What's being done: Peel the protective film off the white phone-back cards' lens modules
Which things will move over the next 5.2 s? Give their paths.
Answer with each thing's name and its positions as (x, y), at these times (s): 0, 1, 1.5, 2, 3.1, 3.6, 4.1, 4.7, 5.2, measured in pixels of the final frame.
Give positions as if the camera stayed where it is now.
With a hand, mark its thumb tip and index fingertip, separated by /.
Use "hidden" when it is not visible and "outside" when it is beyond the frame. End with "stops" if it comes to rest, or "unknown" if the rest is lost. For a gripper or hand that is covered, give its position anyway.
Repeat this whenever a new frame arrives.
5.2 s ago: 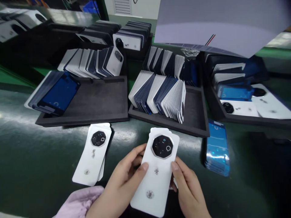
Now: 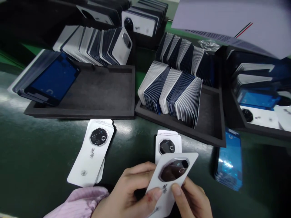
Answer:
white phone-back card: (165, 188) (168, 192) (171, 195) (172, 198) (173, 205) (173, 204) (174, 208) (176, 212) (174, 209)
clear protective film: hidden hidden hidden hidden (132, 197) (131, 189) (128, 209) (131, 194) hidden
left hand: (162, 190)/(183, 197) (163, 185)/(166, 174) (168, 186)/(178, 186) (174, 190)/(181, 193) (165, 185)/(172, 186) (157, 179)/(163, 186) (164, 195)/(172, 197) (171, 207)/(174, 202) (172, 195)/(172, 214)

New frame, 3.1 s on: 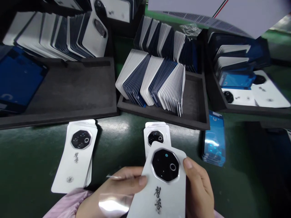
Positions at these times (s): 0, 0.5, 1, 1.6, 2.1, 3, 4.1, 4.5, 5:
white phone-back card: (160, 194) (158, 193) (159, 197) (161, 201) (160, 198) (152, 182) stops
clear protective film: (116, 195) (115, 188) (111, 209) (112, 193) hidden hidden (158, 158) stops
left hand: (150, 177)/(158, 176) (142, 172)/(150, 177) (147, 187)/(158, 187) (151, 199)/(160, 191) (156, 185)/(160, 201) (154, 174)/(152, 189) (152, 177)/(159, 178) (153, 176)/(159, 178) (153, 178)/(158, 184)
right hand: (183, 156)/(178, 180) (174, 150)/(174, 172) (177, 155)/(168, 173) (183, 161)/(176, 182) (186, 164)/(176, 185) (154, 191)/(148, 202) (166, 162)/(167, 165) (167, 160)/(167, 163) (167, 159)/(167, 161)

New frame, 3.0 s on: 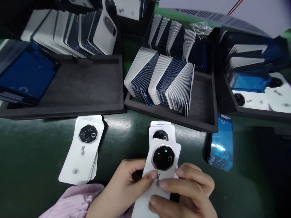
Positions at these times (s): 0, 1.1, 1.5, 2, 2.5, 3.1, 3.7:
white phone-back card: (158, 180) (158, 180) (158, 180) (159, 181) (157, 177) (163, 153) (163, 147)
white phone-back card: (82, 151) (82, 151) (82, 151) (82, 151) (82, 151) (84, 150) (129, 172)
clear protective film: hidden (164, 158) (164, 158) (164, 158) (159, 153) (164, 136) hidden
left hand: (159, 173)/(157, 187) (157, 176)/(163, 178) (157, 175)/(163, 178) (158, 176)/(162, 183) (157, 171)/(157, 178) (94, 150)/(75, 135) (141, 178)/(118, 139)
right hand: (160, 189)/(154, 200) (172, 162)/(172, 165) (173, 160)/(173, 163) (173, 159)/(172, 161) (169, 160)/(173, 169) (173, 145)/(178, 140) (153, 181)/(146, 176)

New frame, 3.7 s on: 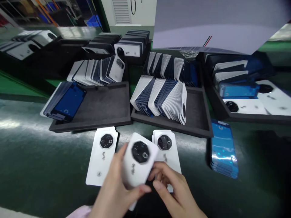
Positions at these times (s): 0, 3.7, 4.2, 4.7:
white phone-back card: (135, 168) (153, 169) (153, 170) (160, 180)
left hand: (146, 177)/(127, 145) (151, 159)/(159, 161) (150, 159)/(159, 165) (162, 172)/(160, 189)

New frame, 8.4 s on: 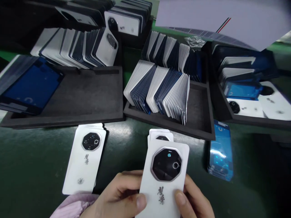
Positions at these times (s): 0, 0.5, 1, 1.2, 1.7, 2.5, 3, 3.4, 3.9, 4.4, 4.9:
white phone-back card: (162, 191) (157, 172) (160, 178) (163, 181) (165, 186) (163, 187) (162, 189) (161, 190) (159, 179) (162, 163) (162, 137)
white phone-back card: (85, 159) (85, 159) (85, 159) (85, 159) (85, 159) (85, 159) (85, 159) (85, 159) (85, 159) (102, 164) (122, 169)
clear protective film: hidden hidden (167, 193) (182, 181) (177, 167) (174, 165) (173, 167) (172, 167) (164, 155) (161, 143) hidden
left hand: (155, 197)/(170, 213) (153, 175)/(155, 193) (154, 176)/(155, 194) (156, 177)/(160, 196) (160, 186)/(163, 210) (157, 179)/(164, 197) (156, 181)/(161, 199) (155, 181)/(156, 203) (150, 174)/(160, 180) unknown

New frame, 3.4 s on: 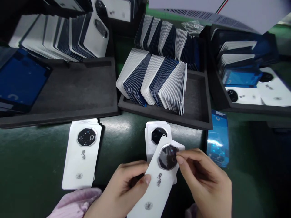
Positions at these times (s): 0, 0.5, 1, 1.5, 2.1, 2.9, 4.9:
white phone-back card: (158, 180) (156, 169) (160, 154) (159, 129) stops
white phone-back card: (82, 155) (82, 155) (100, 158) (119, 162) (157, 177) (149, 180) (153, 180)
clear protective film: (169, 157) (162, 147) (159, 135) hidden hidden hidden hidden
left hand: (152, 172)/(153, 192) (147, 165)/(157, 171) unknown
right hand: (177, 156)/(176, 160) (166, 159)/(167, 165) (169, 147)/(172, 143) (158, 170)/(154, 163) (163, 171)/(163, 190) (156, 176)/(158, 198) unknown

